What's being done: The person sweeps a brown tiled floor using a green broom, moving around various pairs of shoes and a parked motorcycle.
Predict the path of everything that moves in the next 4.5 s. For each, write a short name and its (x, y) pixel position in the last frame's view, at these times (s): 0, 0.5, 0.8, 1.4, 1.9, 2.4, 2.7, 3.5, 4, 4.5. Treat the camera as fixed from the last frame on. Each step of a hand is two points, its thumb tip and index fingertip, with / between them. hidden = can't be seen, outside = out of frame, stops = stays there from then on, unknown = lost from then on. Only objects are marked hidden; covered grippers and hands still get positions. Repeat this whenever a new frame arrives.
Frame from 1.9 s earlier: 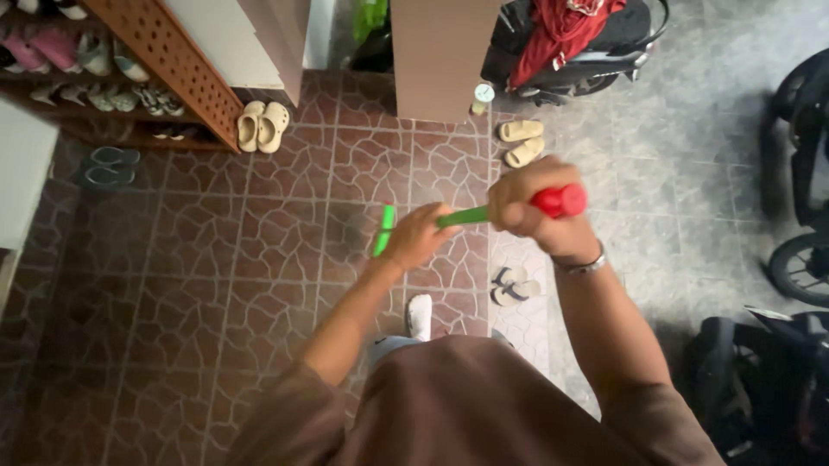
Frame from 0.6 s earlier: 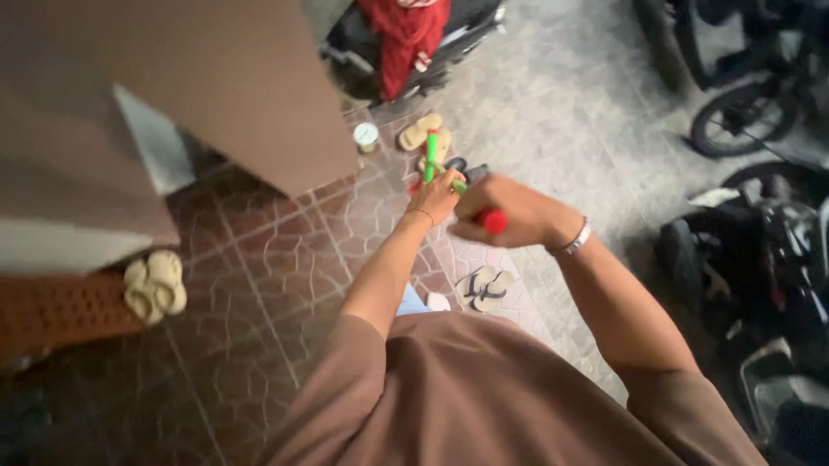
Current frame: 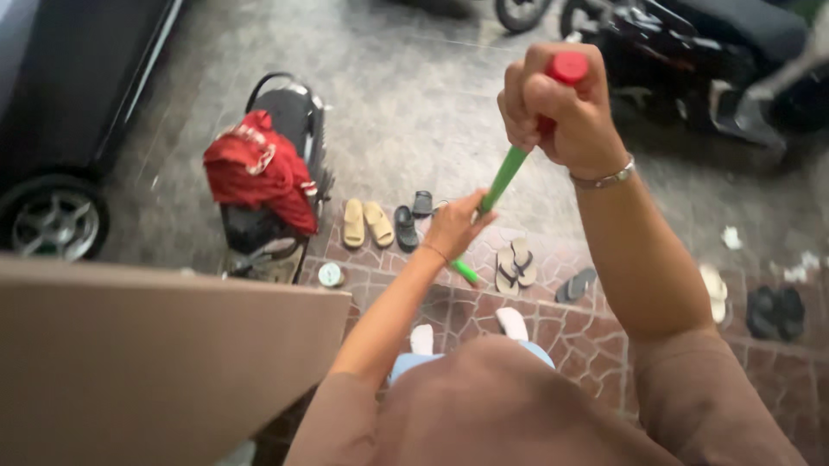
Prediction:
green broom with red bristles: (486, 207) (543, 314) (584, 343) outside outside outside outside outside outside outside
left hand: (494, 214)/(488, 198) (543, 324)/(532, 309) (572, 330)/(572, 316) (684, 444)/(701, 444) outside outside outside outside outside outside
right hand: (533, 83)/(547, 113) (550, 205)/(561, 229) (620, 305)/(648, 333) outside outside outside outside outside unknown

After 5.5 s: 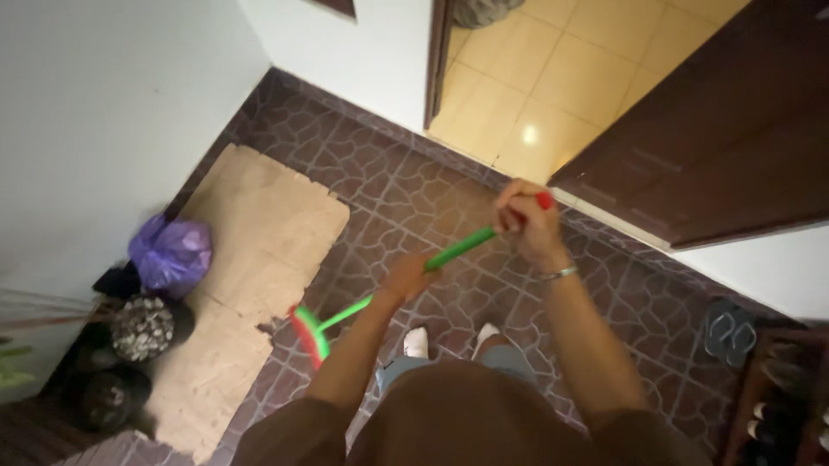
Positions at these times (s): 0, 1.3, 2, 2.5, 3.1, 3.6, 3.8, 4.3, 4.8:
green broom with red bristles: (427, 265) (490, 358) (625, 407) (678, 284) (497, 351) outside (269, 447) (176, 235) (20, 329)
left hand: (439, 273)/(431, 272) (478, 348)/(467, 347) (584, 367)/(562, 348) (629, 239)/(618, 233) (482, 333)/(475, 332) (343, 455)/(328, 455) (295, 409)/(278, 406) (222, 214)/(204, 200) (86, 304)/(71, 303)
right hand: (511, 198)/(503, 206) (541, 302)/(538, 309) (731, 446)/(734, 413) (745, 301)/(760, 275) (557, 334)/(571, 319) (357, 433)/(367, 437) (268, 419)/(302, 401) (75, 256)/(111, 246) outside

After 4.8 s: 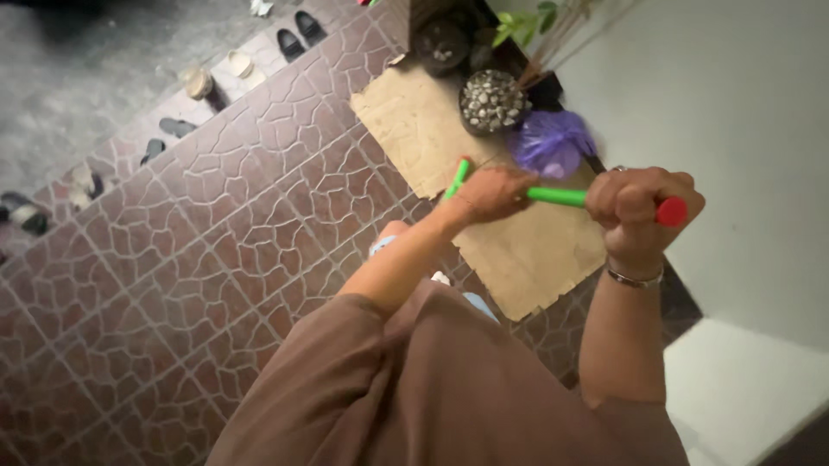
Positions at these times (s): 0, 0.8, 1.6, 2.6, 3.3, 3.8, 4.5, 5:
green broom with red bristles: (532, 194) outside (131, 79) outside (442, 233) (447, 230) (337, 189) (220, 122)
left hand: (528, 199)/(536, 187) (298, 3)/outside (177, 118)/(170, 131) (182, 3)/(173, 17) (425, 247)/(425, 256) (421, 241)/(421, 250) (328, 193)/(327, 212) (228, 131)/(226, 150)
right hand: (634, 176)/(620, 209) outside outside outside (451, 171)/(431, 159) (483, 167)/(462, 161) (346, 181)/(337, 159) (181, 106)/(171, 101)

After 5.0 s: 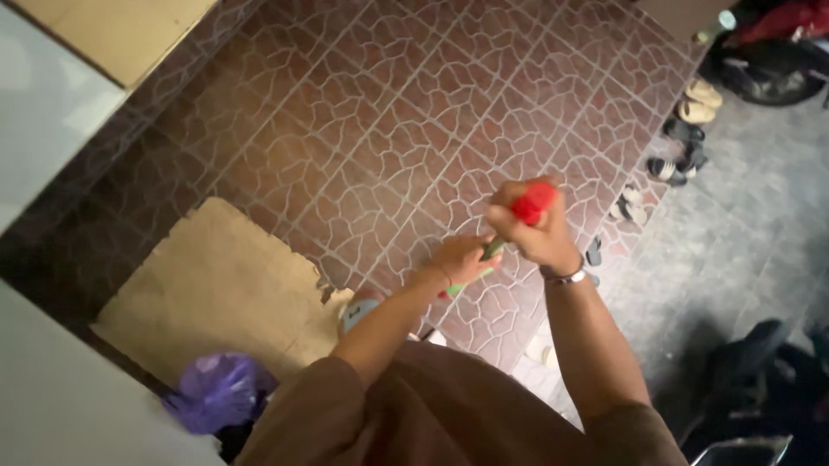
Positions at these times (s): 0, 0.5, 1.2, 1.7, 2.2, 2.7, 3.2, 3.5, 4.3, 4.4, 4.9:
green broom with red bristles: (491, 249) (343, 66) outside outside (261, 3) (347, 48) outside outside outside outside outside
left hand: (499, 259)/(495, 244) (361, 88)/(358, 83) (234, 30)/(223, 20) outside (283, 52)/(273, 60) (359, 99)/(351, 108) outside outside (3, 111)/outside (26, 142)/(7, 141) (60, 79)/(52, 71)
right hand: (491, 217)/(506, 224) (343, 84)/(376, 84) outside outside outside outside outside outside outside outside outside

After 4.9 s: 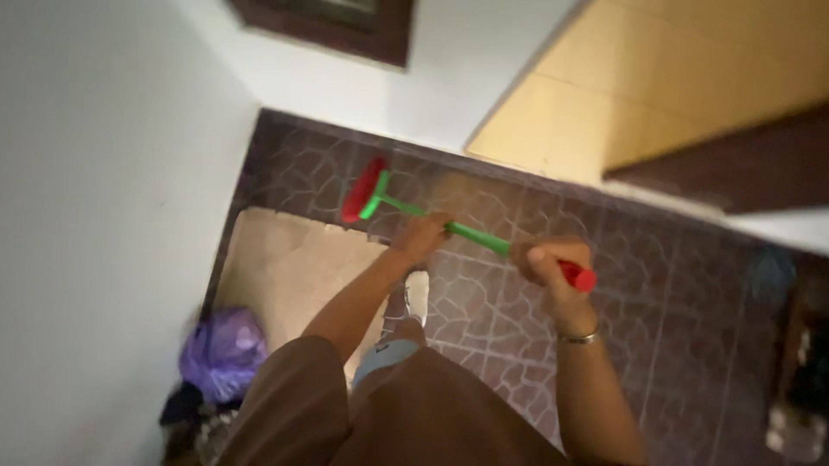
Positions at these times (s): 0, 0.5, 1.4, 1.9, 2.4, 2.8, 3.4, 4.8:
green broom with red bristles: (452, 227) (573, 456) (587, 404) outside outside outside outside outside
left hand: (447, 231)/(452, 220) (548, 430)/(552, 419) (536, 372)/(543, 374) outside outside outside outside outside
right hand: (537, 250)/(546, 279) outside outside outside outside outside outside outside

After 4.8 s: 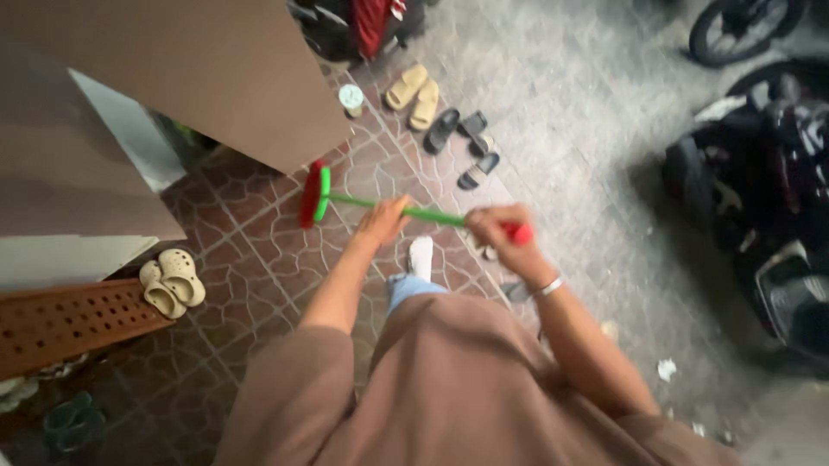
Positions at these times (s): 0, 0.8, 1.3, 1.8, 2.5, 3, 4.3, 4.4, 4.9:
green broom with red bristles: (411, 211) (573, 257) outside outside outside outside outside outside outside
left hand: (408, 218)/(406, 208) (548, 269)/(567, 263) outside outside outside outside outside outside outside
right hand: (477, 218)/(477, 237) (639, 339)/(645, 345) outside outside outside outside outside outside outside

